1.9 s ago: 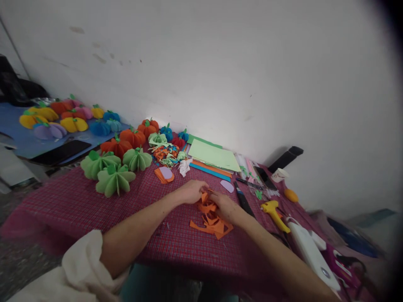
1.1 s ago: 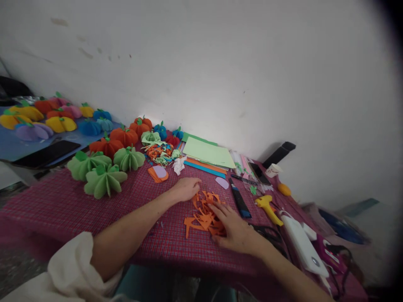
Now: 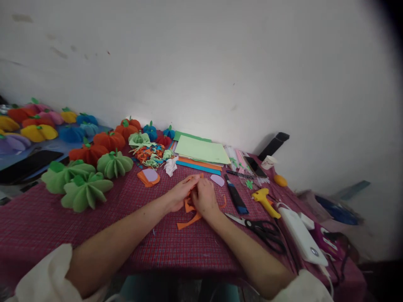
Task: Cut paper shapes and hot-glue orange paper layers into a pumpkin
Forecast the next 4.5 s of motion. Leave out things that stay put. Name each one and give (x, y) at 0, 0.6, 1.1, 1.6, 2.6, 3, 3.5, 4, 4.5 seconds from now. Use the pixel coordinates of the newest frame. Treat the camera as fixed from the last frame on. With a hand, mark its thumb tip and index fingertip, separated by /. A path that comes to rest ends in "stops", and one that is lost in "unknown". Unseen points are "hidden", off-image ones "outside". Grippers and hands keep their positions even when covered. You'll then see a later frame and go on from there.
orange paper scraps: (190, 208) (190, 193) (193, 194) (188, 200) (195, 190) (199, 208) (195, 210) (196, 205) (199, 193)
left hand: (201, 177)/(204, 180) (191, 174)/(191, 180) (194, 177)/(196, 179) (199, 181)/(207, 184) (187, 168)/(203, 177) (203, 188)/(203, 188) (189, 231)/(192, 207) (191, 207)/(190, 211) (201, 191)/(196, 191)
right hand: (195, 189)/(190, 183) (184, 203)/(197, 173) (194, 196)/(190, 188) (185, 194)/(186, 177) (198, 183)/(190, 181) (208, 173)/(208, 185) (203, 219)/(202, 204) (204, 202)/(204, 203) (192, 199)/(195, 182)

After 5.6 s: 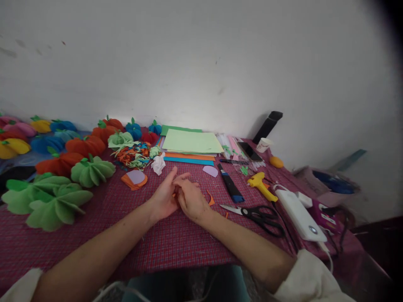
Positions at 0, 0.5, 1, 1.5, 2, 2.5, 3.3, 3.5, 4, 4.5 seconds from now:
orange paper scraps: (178, 194) (181, 194) (172, 191) (168, 184) (170, 185) (178, 191) (178, 189) (179, 189) (181, 187) (178, 182)
left hand: (179, 168)/(192, 174) (198, 190)/(199, 189) (182, 169)/(174, 179) (174, 164)/(171, 173) (176, 165)/(174, 175) (185, 172)/(186, 186) (189, 180)/(184, 186) (189, 181)/(185, 185) (190, 179)/(186, 183) (185, 183)/(186, 183)
right hand: (180, 190)/(171, 184) (178, 197)/(176, 172) (213, 200)/(207, 195) (201, 201)/(198, 203) (189, 206)/(187, 207) (189, 185)/(186, 185) (199, 197)/(199, 199) (194, 192)/(193, 194) (185, 184)/(185, 183) (198, 186)/(193, 183)

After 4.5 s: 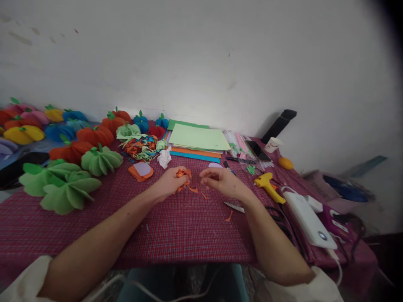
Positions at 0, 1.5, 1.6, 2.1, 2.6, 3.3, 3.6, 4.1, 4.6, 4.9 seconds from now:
orange paper scraps: (183, 177) (175, 173) (174, 172) (167, 164) (165, 163) (170, 164) (170, 166) (172, 173) (175, 174) (177, 176)
left hand: (191, 178)/(191, 178) (180, 171)/(182, 170) (179, 170)/(181, 169) (173, 161)/(174, 160) (171, 160)/(171, 159) (171, 160)/(171, 159) (175, 159)/(173, 161) (174, 156)/(175, 167) (183, 163)/(181, 168) (187, 171)/(188, 169)
right hand: (204, 182)/(199, 179) (210, 199)/(211, 198) (205, 198)/(207, 198) (179, 190)/(180, 192) (178, 186)/(179, 185) (176, 169)/(179, 168) (181, 171)/(179, 174) (177, 172)/(173, 174) (182, 176)/(178, 161) (192, 176)/(187, 162)

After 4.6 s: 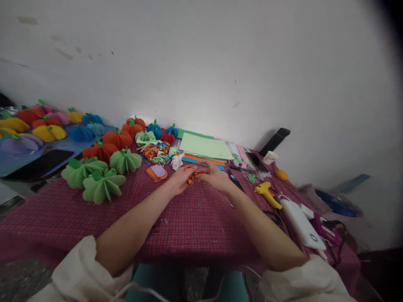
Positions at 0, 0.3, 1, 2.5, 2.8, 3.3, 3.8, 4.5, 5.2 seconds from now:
orange paper scraps: (192, 175) (194, 177) (192, 177) (192, 177) (191, 178) (194, 181) (193, 180) (193, 188) (196, 189)
left hand: (200, 166)/(197, 171) (204, 173)/(204, 172) (197, 173)/(198, 172) (197, 174)/(198, 174) (197, 174)/(198, 173) (200, 178)/(201, 177) (201, 169)/(201, 173) (206, 172)/(199, 182) (201, 166)/(195, 179)
right hand: (199, 178)/(195, 165) (209, 178)/(204, 166) (213, 184)/(214, 186) (201, 206)/(197, 207) (205, 208)/(202, 212) (204, 171)/(203, 173) (199, 175)/(195, 174) (213, 176)/(209, 175) (197, 200)/(193, 194)

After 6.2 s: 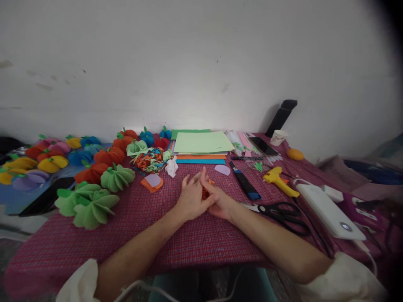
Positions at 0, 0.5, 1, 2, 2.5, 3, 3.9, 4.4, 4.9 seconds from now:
orange paper scraps: (206, 190) (212, 187) (207, 187) (217, 182) (164, 146) (156, 160) stops
left hand: (217, 195)/(213, 175) (195, 176)/(195, 161) (203, 182)/(212, 178) (184, 170)/(191, 176) (204, 191)/(199, 189) (204, 192)/(203, 189) (198, 235)/(204, 214) (168, 234)/(170, 211) (205, 236)/(208, 213)
right hand: (201, 176)/(194, 182) (202, 186)/(201, 183) (196, 185)/(203, 196) (208, 169)/(212, 184) (145, 141)/(157, 149) (134, 154)/(149, 149) (209, 230)/(201, 211) (193, 232)/(196, 207) (214, 230)/(209, 215)

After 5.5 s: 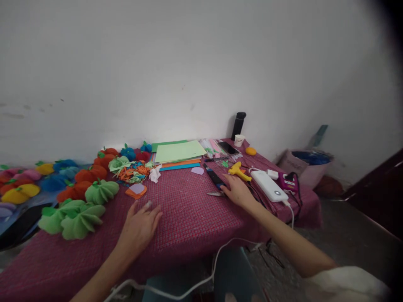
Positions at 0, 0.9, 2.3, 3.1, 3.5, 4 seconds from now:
left hand: (160, 216)/(162, 208) (193, 184)/(197, 181) stops
right hand: (222, 186)/(222, 176) (235, 175)/(236, 168) (209, 146)/(209, 144) (209, 146)/(209, 144) (216, 142)/(217, 142) (216, 146)/(217, 146)

